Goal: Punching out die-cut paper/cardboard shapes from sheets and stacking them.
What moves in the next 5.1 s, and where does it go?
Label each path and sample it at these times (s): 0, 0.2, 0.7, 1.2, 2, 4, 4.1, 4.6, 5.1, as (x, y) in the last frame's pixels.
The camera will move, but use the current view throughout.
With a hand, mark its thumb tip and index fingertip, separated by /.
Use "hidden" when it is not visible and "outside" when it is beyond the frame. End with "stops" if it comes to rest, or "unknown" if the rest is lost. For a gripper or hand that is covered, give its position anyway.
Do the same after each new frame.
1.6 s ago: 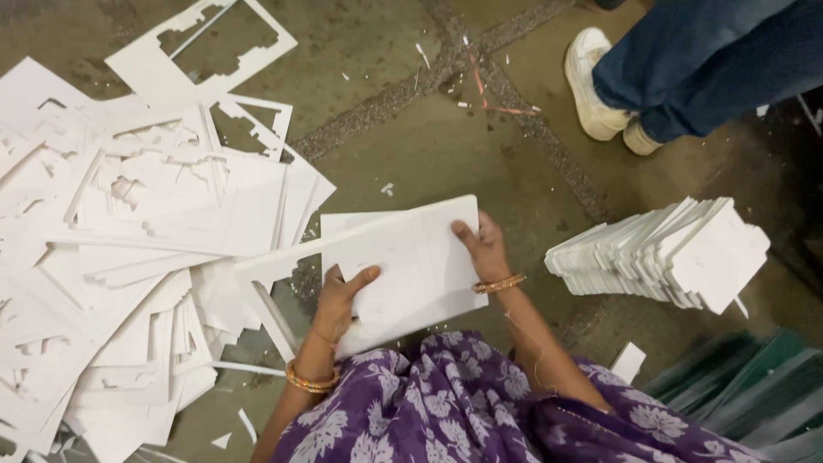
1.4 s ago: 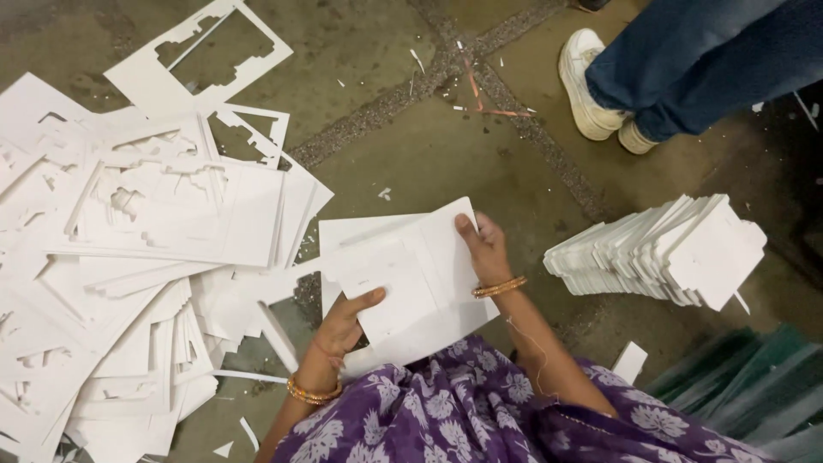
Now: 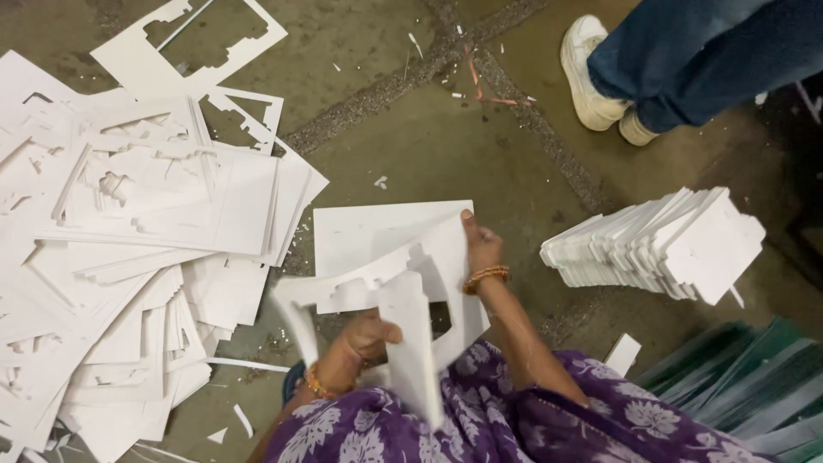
white die-cut sheet bundle (frame): (405, 257) (407, 250) (442, 251) (386, 215) (162, 273) stops
bunch of white cut-out cards: (411, 347) (437, 340) (346, 254) (312, 297) (299, 325) (664, 194) (660, 193) (699, 265) (699, 265)
white die-cut sheet bundle (frame): (360, 234) (360, 234) (360, 234) (360, 234) (360, 234) (360, 234) (360, 234) (360, 234) (377, 274)
left hand: (401, 335)/(422, 307) (434, 339)/(438, 304) (325, 258)/(326, 236) (285, 310)/(287, 279) (292, 331)/(294, 297) unknown
right hand: (466, 214)/(465, 235) (486, 210)/(475, 234) (508, 209)/(494, 225) (470, 183)/(455, 204) (346, 242)/(330, 250) (727, 208)/(778, 203) (729, 206)/(785, 207) (735, 143)/(811, 126) (414, 265)/(416, 235)

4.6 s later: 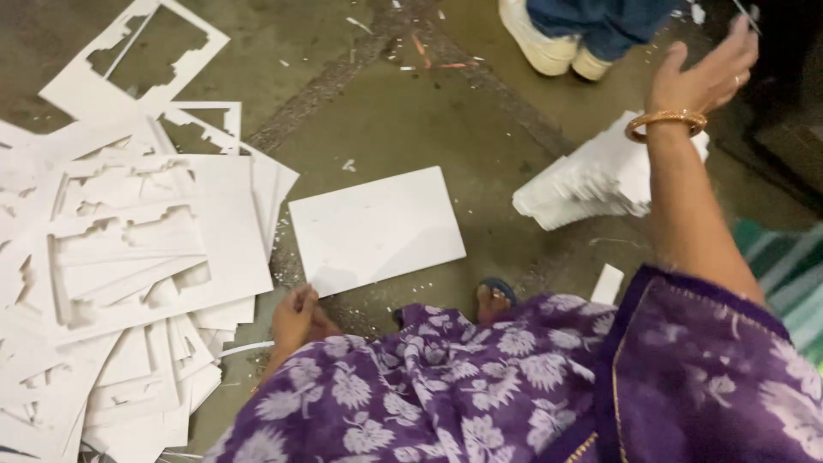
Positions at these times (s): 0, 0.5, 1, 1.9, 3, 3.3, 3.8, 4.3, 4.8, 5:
white die-cut sheet bundle (frame): (377, 231) (358, 238) (342, 243) (386, 252) (349, 277) (346, 275) (342, 255) (351, 255) (360, 262) (358, 263)
bunch of white cut-out cards: hidden hidden hidden hidden hidden (369, 295) (369, 281) (378, 314) (406, 210) (406, 220)
left hand: (313, 294)/(309, 288) (325, 272)/(299, 262) (322, 281)/(293, 270) (355, 292)/(350, 285) (364, 290)/(368, 282) (327, 265)/(357, 275) (347, 273)/(353, 293) (339, 274)/(350, 282) stops
right hand: (680, 53)/(749, 21) (390, 231)/(388, 202) (344, 234)/(347, 201) (320, 273)/(331, 268) (358, 273)/(358, 257) (364, 281)/(364, 269) (375, 256)/(377, 244) (402, 313)/(381, 312) (432, 198)/(432, 194) (435, 201)/(432, 196)

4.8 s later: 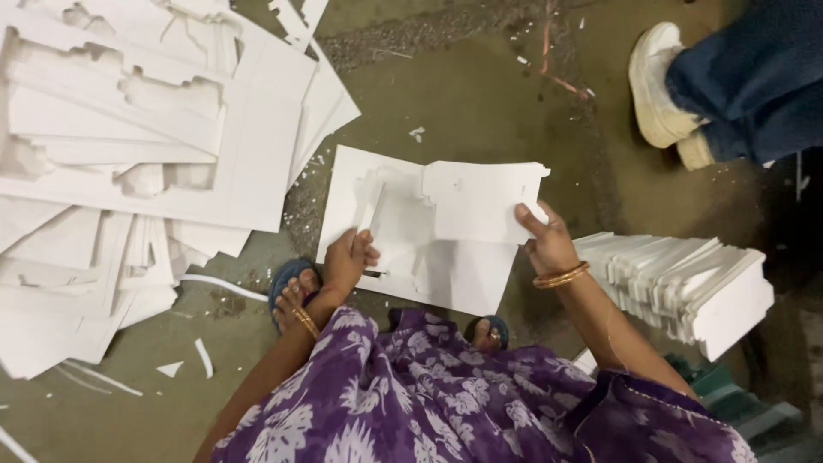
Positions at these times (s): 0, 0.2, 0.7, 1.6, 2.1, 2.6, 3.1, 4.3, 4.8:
white die-cut sheet bundle (frame): (437, 244) (435, 246) (420, 237) (422, 234) (459, 241) (519, 251) (473, 261) (414, 256) (430, 259)
bunch of white cut-out cards: (482, 202) (477, 211) (483, 248) (788, 293) (753, 283) stops
left hand: (366, 232)/(372, 244) (360, 229)/(369, 239) (358, 230)/(366, 243) (354, 217)/(357, 227) (405, 226)/(405, 227) (449, 259)/(446, 259) (448, 246)/(432, 215) (437, 281)/(430, 273) (425, 284)/(419, 276)
right hand: (522, 206)/(515, 199) (523, 211)/(515, 201) (527, 252)/(519, 232) outside (744, 268)/(781, 271) (533, 233)/(543, 183) (488, 234)/(485, 232) (413, 229)/(409, 241) (448, 217)/(441, 248)

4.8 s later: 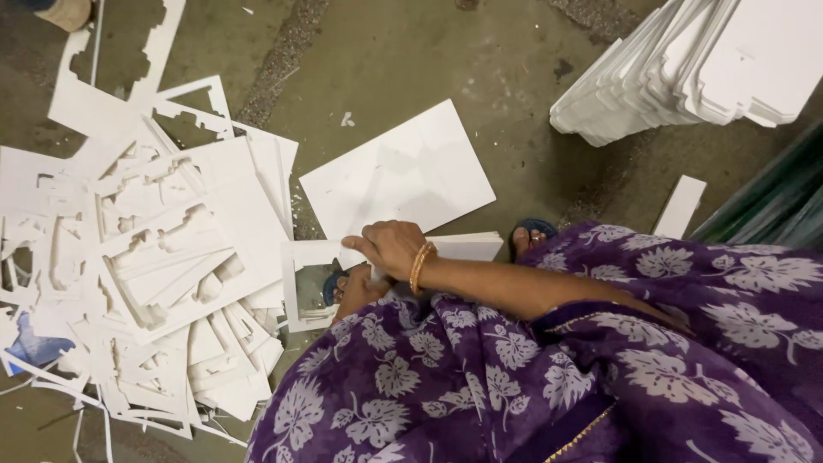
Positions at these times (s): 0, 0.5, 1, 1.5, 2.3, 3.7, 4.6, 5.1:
white die-cut sheet bundle (frame): (386, 264) (362, 227) (358, 192) (364, 196) (343, 239) (360, 211) (129, 238) (155, 249)
bunch of white cut-out cards: (414, 285) (416, 281) (335, 232) (337, 225) (349, 186) (536, 67) stops
left hand: (398, 284)/(397, 276) (391, 277)/(387, 270) (321, 230)/(314, 219) (334, 234)/(343, 242) (321, 206)/(333, 204) (375, 261)/(353, 246) (185, 301)/(149, 294) (174, 266)/(145, 270)
right hand: (345, 239)/(380, 254) (373, 181)/(394, 212) (400, 227)/(380, 185) (415, 252)/(397, 206) (401, 190)/(400, 189) (463, 242)/(480, 252) (426, 141)/(427, 145) (500, 142)/(509, 139)

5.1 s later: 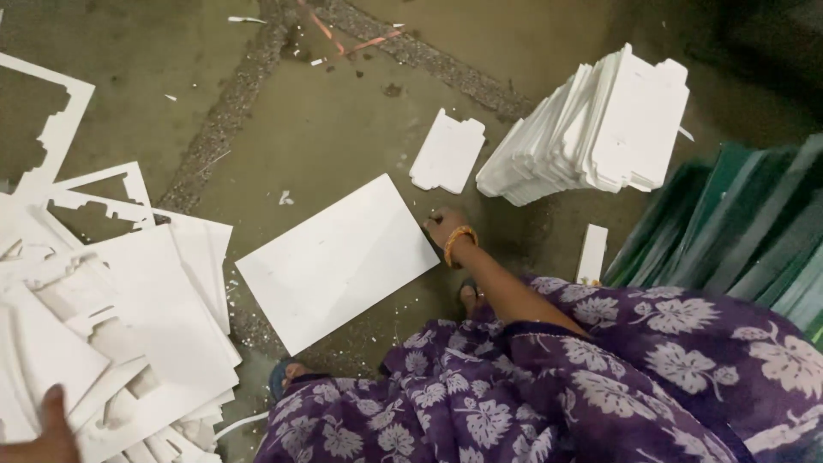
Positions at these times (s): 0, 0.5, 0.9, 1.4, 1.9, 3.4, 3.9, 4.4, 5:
white die-cut sheet bundle (frame): (338, 264) (344, 263) (348, 277) (393, 294) (404, 291) (383, 298) stops
left hand: (54, 399)/(8, 412) (298, 294)/(250, 299) (289, 294)/(285, 287) (340, 325)/(338, 313) (360, 319)/(359, 311) (336, 302)/(343, 293) (345, 298)/(348, 293) stops
right hand: (425, 221)/(433, 217) (418, 231)/(425, 227) (415, 227)/(419, 215) (331, 300)/(346, 287) (319, 300)/(337, 292) (345, 269)/(342, 255) (336, 292)/(306, 287) (333, 295)/(308, 288) (325, 298)/(322, 294)

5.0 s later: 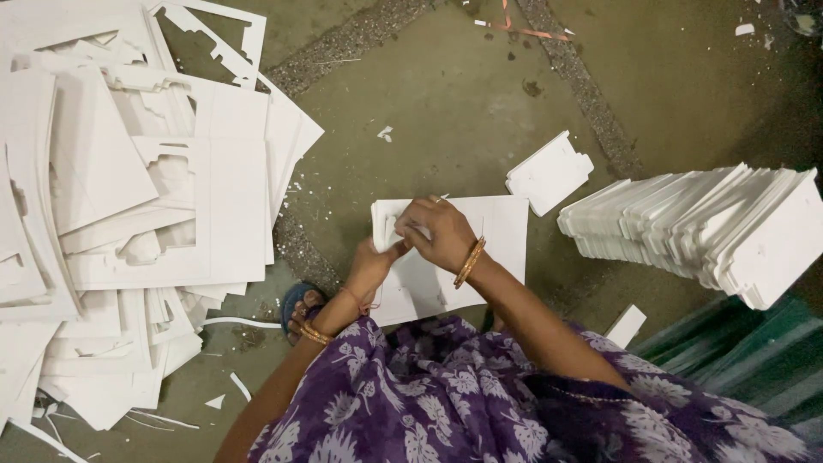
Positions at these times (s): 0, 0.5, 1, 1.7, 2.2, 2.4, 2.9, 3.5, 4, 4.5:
bunch of white cut-out cards: hidden hidden hidden hidden hidden hidden hidden hidden (416, 273) (416, 229)
left hand: (408, 244)/(409, 240) (416, 252)/(411, 242) (418, 257)/(414, 243) (418, 258)/(414, 240) (421, 258)/(415, 236) (422, 255)/(415, 238) (424, 257)/(418, 236) (427, 262)/(421, 239) (396, 230)/(418, 241) (371, 246)/(376, 250)
right hand: (405, 231)/(405, 226) (406, 236)/(403, 231) (406, 232)/(394, 221) (415, 256)/(399, 233) (415, 259)/(401, 217) (416, 256)/(402, 220) (425, 255)/(418, 242) (418, 239)/(410, 216) (428, 261)/(429, 239) (443, 224)/(451, 208)

